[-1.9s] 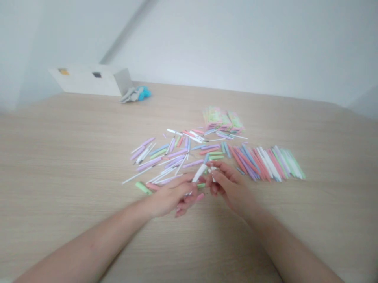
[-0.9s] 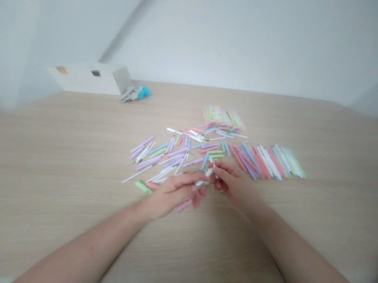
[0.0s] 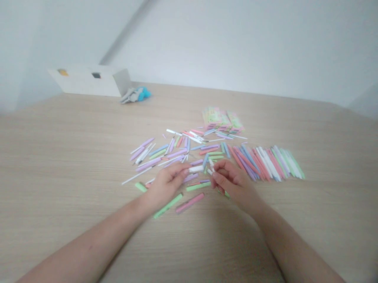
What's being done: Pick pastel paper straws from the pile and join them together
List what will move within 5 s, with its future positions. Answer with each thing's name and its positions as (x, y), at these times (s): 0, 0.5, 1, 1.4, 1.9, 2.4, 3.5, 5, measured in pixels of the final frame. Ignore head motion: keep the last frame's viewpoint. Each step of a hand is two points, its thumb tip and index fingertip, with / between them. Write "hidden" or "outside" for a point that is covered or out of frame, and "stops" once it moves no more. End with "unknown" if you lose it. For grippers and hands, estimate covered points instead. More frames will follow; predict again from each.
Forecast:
white pen barrel: (196, 169) (198, 173) (199, 180) (201, 178) (201, 178) (202, 182) (203, 179) (196, 174)
thin white pen refill: hidden hidden hidden hidden hidden hidden (188, 154) (218, 166)
left hand: (189, 171)/(195, 171) (191, 174)/(198, 175) (194, 180)/(202, 180) (194, 178)/(201, 180) (195, 179)/(202, 181) (198, 188)/(201, 189) (198, 188)/(199, 187) (192, 178)/(198, 177)
right hand: (213, 174)/(212, 173) (209, 176)/(207, 177) (206, 175)/(207, 186) (209, 178)/(202, 178) (207, 177)/(203, 178) (210, 177)/(208, 177) (191, 155)/(188, 157) (232, 159)/(232, 161)

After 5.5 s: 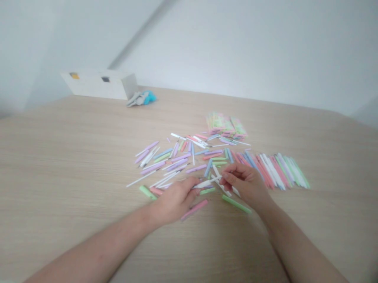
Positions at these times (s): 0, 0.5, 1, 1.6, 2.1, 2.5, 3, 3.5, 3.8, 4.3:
white pen barrel: (201, 185) (201, 180) (199, 178) (193, 176) (194, 180) (194, 182) (194, 183) (192, 182) stops
thin white pen refill: (214, 180) (215, 171) (213, 170) (207, 168) (211, 173) (210, 175) (211, 176) (204, 173) (204, 175) (200, 172)
left hand: (198, 190)/(203, 190) (198, 186)/(204, 183) (197, 184)/(204, 182) (196, 179)/(204, 169) (197, 184)/(207, 171) (196, 184)/(206, 172) (197, 184)/(208, 174) (196, 182)/(204, 180) (201, 186)/(205, 183) (199, 184)/(206, 177)
right hand: (221, 173)/(224, 176) (213, 161)/(209, 160) (199, 161)/(198, 162) (215, 165)/(210, 163) (229, 170)/(225, 165) (232, 171)/(227, 164) (232, 174)/(229, 170) (225, 172)/(221, 168) (206, 187)/(201, 183) (213, 179)/(211, 180)

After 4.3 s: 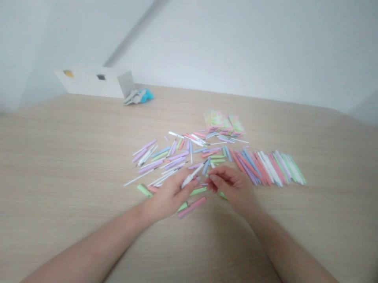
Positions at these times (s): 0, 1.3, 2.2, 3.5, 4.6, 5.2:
white pen barrel: (188, 180) (194, 189) (193, 189) (189, 182) (191, 186) (191, 187)
thin white pen refill: (197, 170) (206, 183) (204, 184) (200, 174) (203, 180) (203, 180)
white tapered pen front section: (236, 189) (236, 189) (236, 189) (236, 189) (234, 167) (231, 167)
left hand: (197, 181)/(204, 175) (200, 194)/(203, 193) (197, 193)/(199, 192) (198, 184)/(204, 185) (198, 188)/(200, 193) (198, 187)/(198, 194)
right hand: (210, 176)/(209, 177) (220, 182)/(214, 179) (212, 180)/(211, 183) (225, 172)/(222, 174) (238, 166)/(239, 162) (235, 167)/(238, 161)

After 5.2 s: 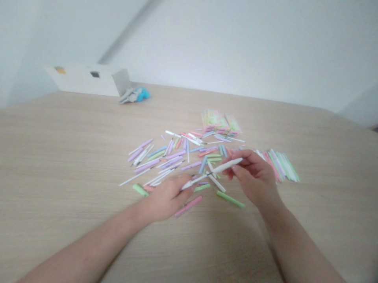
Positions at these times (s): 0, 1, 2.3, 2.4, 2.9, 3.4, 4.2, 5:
white tapered pen front section: (227, 165) (205, 181) (199, 185) (203, 183) (200, 187) (204, 184) (204, 185) (200, 187)
left hand: (194, 186)/(195, 193) (194, 191)/(195, 192) (195, 194)/(188, 188) (196, 195)/(188, 188) (196, 195)/(191, 185) (197, 195)/(188, 188) (196, 195)/(189, 187) (188, 192)/(187, 186)
right hand: (231, 165)/(234, 160) (207, 184)/(206, 180) (203, 182)/(203, 184) (204, 184)/(203, 184) (203, 179)/(211, 198) (208, 187)/(204, 185) (206, 188)/(201, 184) (202, 187)/(200, 191)

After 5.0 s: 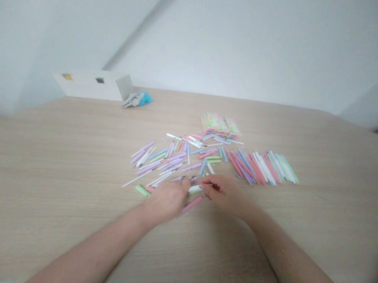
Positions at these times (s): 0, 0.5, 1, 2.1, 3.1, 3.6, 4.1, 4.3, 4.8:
white pen barrel: (191, 189) (191, 189) (190, 187) (187, 161) (189, 176) (187, 177) (183, 173) (183, 173) (185, 175)
white tapered pen front section: (200, 188) (202, 188) (201, 186) (207, 165) (205, 177) stops
left hand: (188, 193)/(188, 187) (191, 193)/(187, 187) (186, 189)/(185, 187) (179, 171)/(179, 171) (187, 173)/(183, 185) (189, 179)/(192, 178) (187, 171)/(188, 174) (187, 173)/(188, 173) (187, 176)/(187, 173)
right hand: (202, 187)/(200, 191) (202, 190)/(199, 190) (203, 186)/(204, 193) (217, 165)/(216, 174) (211, 177)/(209, 180) (211, 173)/(220, 188) (215, 176)/(210, 173) (213, 176)/(209, 176) (212, 177)/(210, 183)

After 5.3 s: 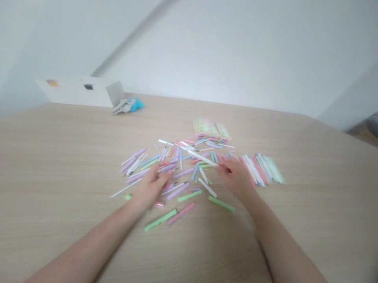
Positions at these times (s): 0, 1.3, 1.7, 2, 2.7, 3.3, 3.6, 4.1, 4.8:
white pen barrel: (187, 149) (231, 159) stops
white tapered pen front section: (207, 161) (239, 171) stops
left hand: (174, 171)/(172, 166) (173, 179)/(172, 168) (173, 183)/(175, 174) (175, 178)/(176, 173) (181, 179)/(178, 175) (181, 179)/(179, 178) (181, 178)/(179, 178) (182, 178)/(180, 179) (179, 176)/(178, 181)
right hand: (218, 167)/(217, 167) (218, 172)/(215, 173) (208, 179)/(207, 180) (208, 177)/(204, 178) (211, 172)/(207, 169) (214, 171)/(211, 170) (213, 172)/(210, 170) (212, 162)/(205, 159) (197, 200)/(192, 198)

